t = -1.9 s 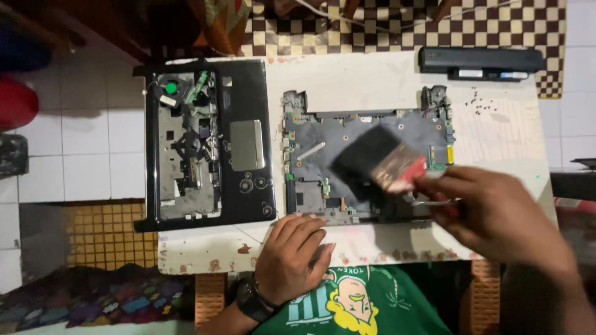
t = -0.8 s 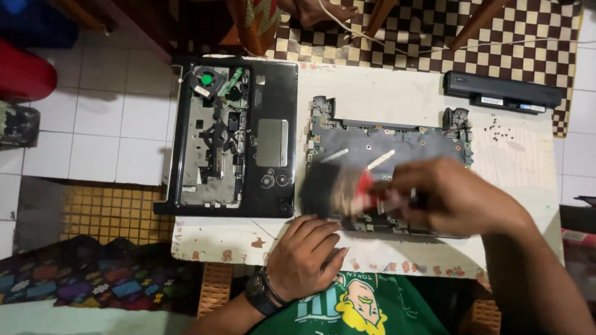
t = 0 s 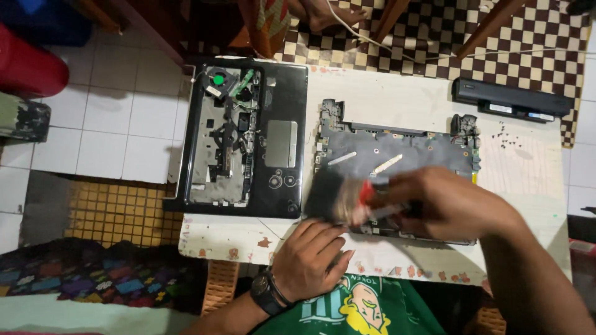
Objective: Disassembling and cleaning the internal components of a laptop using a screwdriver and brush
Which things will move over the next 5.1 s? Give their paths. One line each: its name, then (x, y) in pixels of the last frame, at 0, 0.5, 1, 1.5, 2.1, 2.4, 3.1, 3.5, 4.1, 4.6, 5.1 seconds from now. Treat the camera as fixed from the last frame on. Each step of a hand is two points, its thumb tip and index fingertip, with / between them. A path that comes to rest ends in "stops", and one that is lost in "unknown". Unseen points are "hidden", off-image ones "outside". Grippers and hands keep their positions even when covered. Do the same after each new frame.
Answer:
red-handled paintbrush: (357, 200) (403, 186) (440, 270) (476, 228) (494, 211) (485, 216) (517, 201) stops
red and black screwdriver: (410, 207) (460, 248) (515, 294) hidden hidden hidden (524, 238) (521, 243) (506, 236) (493, 230) (495, 232)
left hand: (353, 252)/(343, 245) (343, 247)/(337, 243) (344, 241)/(339, 238) (343, 242)/(338, 241) (341, 242)/(337, 240) (341, 242)/(337, 239) (345, 243)/(339, 241) (306, 210)/(310, 202) (229, 124)/(230, 113) (232, 84)/(230, 82) (241, 79)/(239, 81)
right hand: (394, 214)/(370, 204) (432, 224)/(417, 209) (487, 292)/(459, 266) (505, 272)/(492, 248) (508, 259)/(501, 233) (509, 263)/(504, 237) (512, 233)/(524, 209) (505, 231)/(520, 210) (500, 221)/(507, 205) (485, 222)/(489, 206) (485, 223)/(487, 209)

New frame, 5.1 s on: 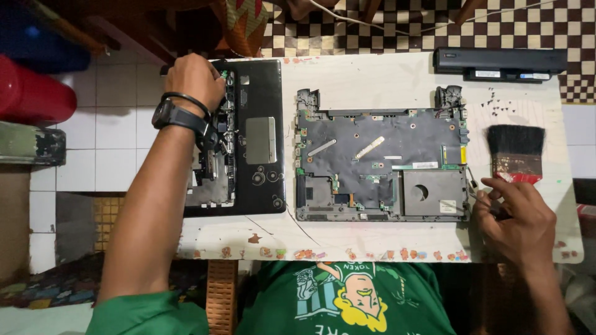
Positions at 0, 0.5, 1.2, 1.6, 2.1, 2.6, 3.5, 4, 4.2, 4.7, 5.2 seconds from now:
red and black screwdriver: (496, 207) (493, 208) (492, 208) (492, 206) (483, 234) (450, 237) (530, 205) (534, 196) (533, 198) (524, 219) (500, 227)
small green circuit board: (223, 74) (225, 74) (223, 87) (223, 85) (326, 144) (407, 164) (481, 181) (483, 169) (482, 171) (490, 179) (485, 188)
left hand: (220, 81)/(219, 83) (222, 81)/(218, 83) (230, 75)/(222, 80) (228, 73)/(222, 70) (329, 129)/(334, 130) (416, 170)/(413, 171) (456, 169)/(455, 179) (449, 167)/(448, 157) (452, 168)/(457, 156) (462, 169)/(472, 158) (456, 192)/(473, 171)
right hand: (485, 198)/(486, 183) (478, 195)/(478, 181) (476, 194)/(477, 180) (479, 196)/(480, 181) (456, 210)/(460, 191) (424, 218)/(424, 211) (494, 187)/(493, 183) (501, 183)/(500, 179) (501, 185)/(499, 183) (490, 202)/(492, 195) (475, 208)/(478, 203)

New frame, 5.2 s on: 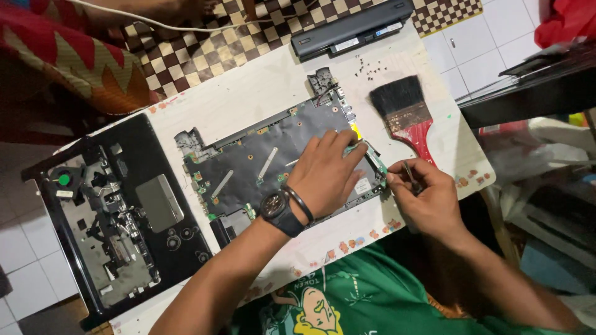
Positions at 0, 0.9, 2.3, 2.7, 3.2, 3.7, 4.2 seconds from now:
red and black screwdriver: (415, 186) (406, 190) stops
left hand: (360, 175)/(366, 149) (354, 203)/(370, 156) (352, 202)/(369, 157) (350, 203)/(369, 157) (350, 202)/(369, 159) stops
right hand: (389, 177)/(390, 170) (388, 189)/(384, 179) (385, 187)/(378, 170) stops

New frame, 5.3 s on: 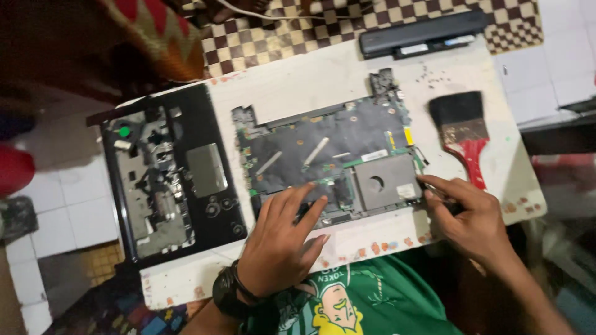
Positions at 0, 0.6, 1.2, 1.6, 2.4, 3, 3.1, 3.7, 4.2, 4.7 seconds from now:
red and black screwdriver: (447, 202) (493, 176) (520, 76) (502, 67) (484, 76) (466, 163) (452, 185) (421, 208) (405, 230) (398, 232)
tiny screw: hidden hidden hidden hidden (435, 72) (401, 134) (396, 144) (360, 208) (346, 201) (341, 197)
left hand: (326, 235)/(324, 199) (300, 236)/(293, 214) (303, 235)/(295, 215) (301, 235)/(294, 215) (302, 234)/(293, 215) (324, 232)/(316, 209) (344, 226)/(338, 201) (354, 211)/(357, 209) (336, 203)/(348, 199) (332, 200)/(344, 196)
right hand: (430, 197)/(421, 177) (472, 178)/(477, 159) (507, 77)/(518, 65) (509, 62)/(495, 57) (489, 75)/(474, 70) (460, 160)/(451, 151) (450, 183)/(440, 174) (432, 209)/(419, 200) (415, 241)/(408, 217) (403, 244)/(399, 219)

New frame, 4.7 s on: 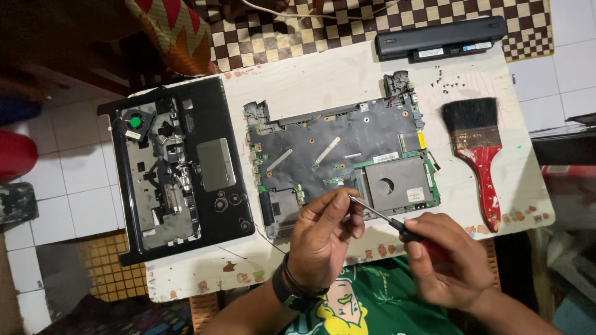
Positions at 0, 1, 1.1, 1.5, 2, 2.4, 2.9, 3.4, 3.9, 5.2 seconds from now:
red and black screwdriver: (410, 234) (398, 237) (398, 235) (418, 234) (526, 194) (490, 174) (485, 169) (484, 170) (471, 169) (473, 164)
tiny screw: (351, 197) (347, 203) (346, 204) (349, 210) (442, 186) (435, 176) (435, 175) (434, 173) hidden hidden
left hand: (343, 199)/(356, 196) (339, 203)/(352, 200) (340, 205)/(352, 203) (350, 210)/(362, 211) (373, 207)/(369, 183) (397, 233)/(403, 197) (391, 230)/(401, 202) (400, 207)/(399, 179) (444, 172)/(451, 169) (446, 178)/(496, 135)
right hand: (414, 246)/(411, 220) (406, 252)/(402, 222) (410, 251)/(405, 222) (428, 251)/(441, 238) (553, 194)/(554, 182) (494, 169)/(502, 166) (482, 165)/(491, 161) (475, 164)/(487, 162) (461, 163)/(488, 156) (481, 167)/(492, 151)

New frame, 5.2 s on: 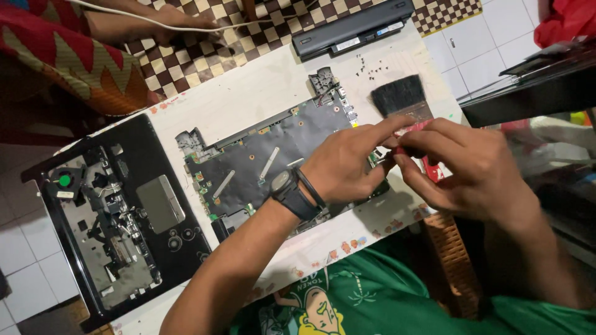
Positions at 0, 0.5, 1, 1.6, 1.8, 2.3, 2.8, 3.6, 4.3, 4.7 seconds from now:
left hand: (381, 169)/(411, 121) (385, 171)/(414, 115) (393, 168)/(413, 117) (396, 164)/(412, 124) (381, 166)/(410, 127) (380, 162)/(390, 156) (377, 163)/(388, 157) (364, 163)/(383, 158) (363, 166)/(387, 157) (365, 166)/(388, 157)
right hand: (399, 157)/(404, 140) (399, 155)/(407, 142) (395, 159)/(409, 143) (393, 169)/(415, 149) (402, 166)/(400, 146) (403, 163)/(402, 140) (403, 170)/(398, 148) (401, 157)/(399, 138) (396, 162)/(401, 139) (397, 165)/(403, 140)

